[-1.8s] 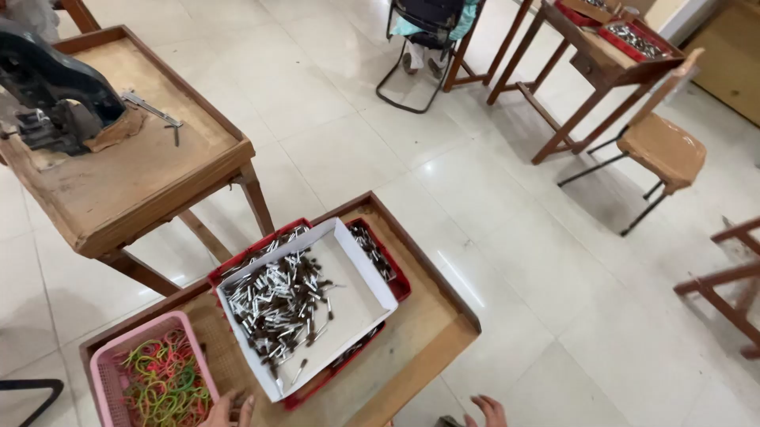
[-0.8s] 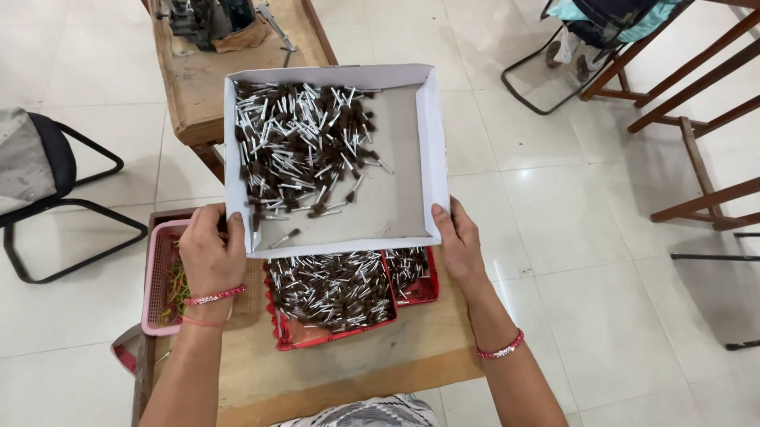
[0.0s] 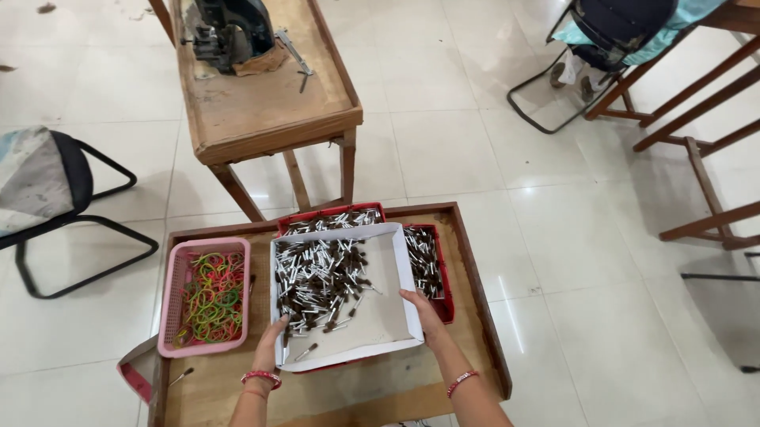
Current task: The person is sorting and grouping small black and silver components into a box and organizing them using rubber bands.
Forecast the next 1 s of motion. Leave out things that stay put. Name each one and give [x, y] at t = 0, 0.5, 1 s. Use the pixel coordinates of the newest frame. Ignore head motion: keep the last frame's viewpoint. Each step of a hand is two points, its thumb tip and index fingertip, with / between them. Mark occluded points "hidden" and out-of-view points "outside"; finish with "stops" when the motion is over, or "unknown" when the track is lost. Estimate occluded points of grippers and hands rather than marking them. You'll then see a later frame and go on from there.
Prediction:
white cardboard box of small brushes: [344, 297] [369, 218] [386, 280]
red tray of small brushes: [338, 285] [363, 203] [366, 270]
left hand: [283, 318]/[289, 311] [289, 245]/[294, 237] [325, 295]/[325, 285]
right hand: [404, 290]/[397, 286] [455, 230]/[440, 232] [443, 291]/[431, 293]

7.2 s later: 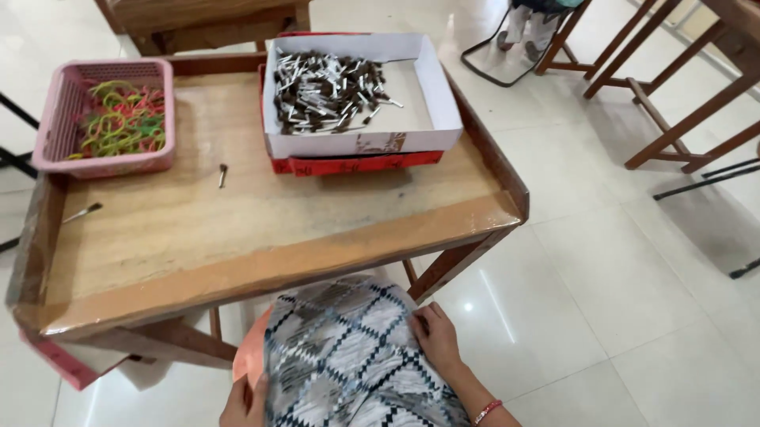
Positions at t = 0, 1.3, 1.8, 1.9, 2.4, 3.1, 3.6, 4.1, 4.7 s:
handful of colored rubber bands: hidden hidden [104, 95] [94, 96] [95, 95] [132, 205] [125, 211] [137, 180] [167, 151]
single black and silver brush: [222, 176] [222, 176] [222, 176] [222, 176] [222, 176] [222, 176] [222, 176] [222, 176] [196, 145]
left hand: [265, 379]/[249, 379] [58, 123]/[52, 116] [100, 107]/[114, 89] [79, 84]/[90, 70] [86, 90]/[67, 65] [127, 200]/[110, 150] [88, 156]/[72, 149] [129, 177]/[137, 155] [203, 138]/[194, 134]
right hand: [411, 317]/[416, 313] [363, 205]/[362, 202] unknown

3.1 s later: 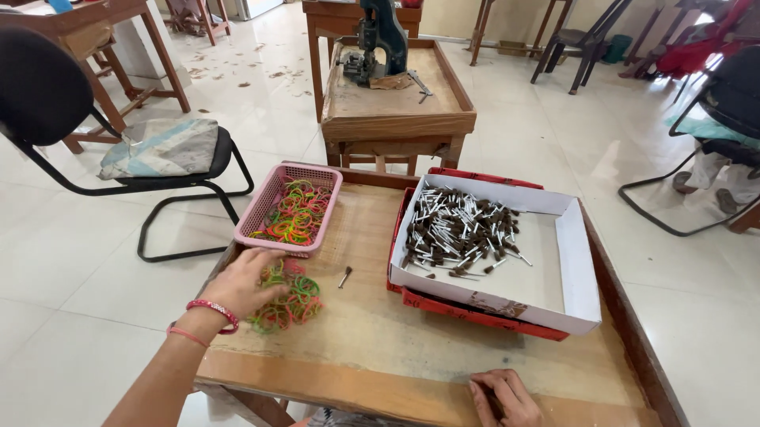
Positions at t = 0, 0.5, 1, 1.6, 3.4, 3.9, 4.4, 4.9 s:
white cardboard box of small brushes: [493, 249] [493, 249] [493, 249] [493, 249] outside outside outside outside
handful of colored rubber bands: [285, 299] [279, 302] [296, 291] [323, 307] stops
single black and silver brush: [344, 276] [344, 276] [344, 276] [348, 264] hidden hidden [405, 326] [405, 326]
left hand: [284, 299]/[289, 256] [274, 254]/[267, 246] [292, 281]/[304, 264] [355, 264]/[350, 258] unknown
right hand: [475, 384]/[477, 377] [475, 389]/[476, 382] [476, 390]/[478, 381] [498, 398]/[499, 394] outside outside outside outside

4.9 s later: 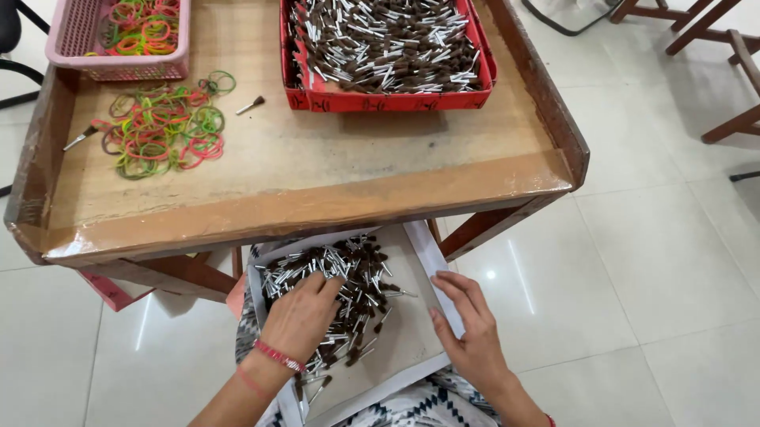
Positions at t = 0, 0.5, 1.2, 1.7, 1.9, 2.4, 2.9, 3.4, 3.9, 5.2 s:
bundle of black and silver brushes: hidden hidden [390, 339] [388, 344] [377, 347] [374, 336] [379, 335] [383, 318] [394, 306] [396, 311]
left hand: [332, 302]/[337, 282] [347, 310]/[349, 299] [303, 310]/[305, 291] [324, 307]/[327, 300] [354, 351]/[355, 329] [375, 359]/[359, 295] [350, 324]/[350, 311] [370, 300]/[374, 286] [382, 336]/[377, 324] [389, 339]/[381, 329]
right hand: [436, 311]/[438, 278] [412, 323]/[394, 312] [384, 324]/[369, 320] [386, 328]/[368, 330] [383, 325]/[358, 338] [372, 327]/[361, 321] [375, 323]/[361, 319] [378, 304]/[366, 310] [409, 289]/[396, 292] [409, 291]/[394, 294]

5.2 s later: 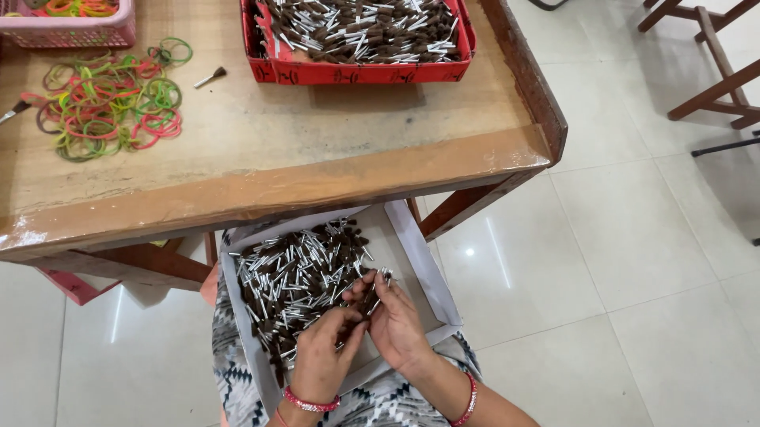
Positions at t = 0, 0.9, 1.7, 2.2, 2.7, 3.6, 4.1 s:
bundle of black and silver brushes: [370, 297] [352, 328] [344, 345] [354, 319] [361, 326] [354, 322] [367, 306]
left hand: [363, 325]/[355, 316] [361, 368]/[363, 288] [349, 370]/[358, 317] [277, 276]/[284, 256] [309, 287]/[317, 269] [341, 326]/[352, 288] [357, 337]/[346, 322]
right hand: [384, 276]/[369, 280] [349, 320]/[337, 323] [344, 332]/[333, 324] [342, 316]/[332, 324] [361, 305]/[347, 315] [351, 313]/[344, 312] [373, 291]/[360, 291]

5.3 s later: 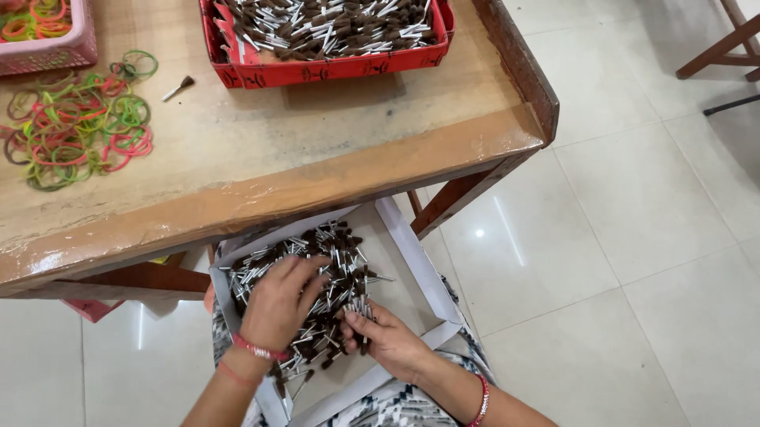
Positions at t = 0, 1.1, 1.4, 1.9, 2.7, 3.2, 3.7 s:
bundle of black and silver brushes: [360, 320] [366, 305] [358, 312] [366, 327] [370, 321] [368, 314] [365, 318]
left hand: [321, 278]/[324, 259] [332, 341]/[349, 313] [353, 326]/[353, 274] [368, 353]/[369, 297] [345, 319]/[362, 296] [302, 262]/[315, 243] [327, 283]/[331, 270]
right hand: [350, 313]/[341, 315] [363, 297]/[350, 295] [354, 309]/[349, 306] [355, 320]/[347, 319] [372, 293]/[353, 307] [357, 309]/[349, 308] [366, 296]/[350, 304]

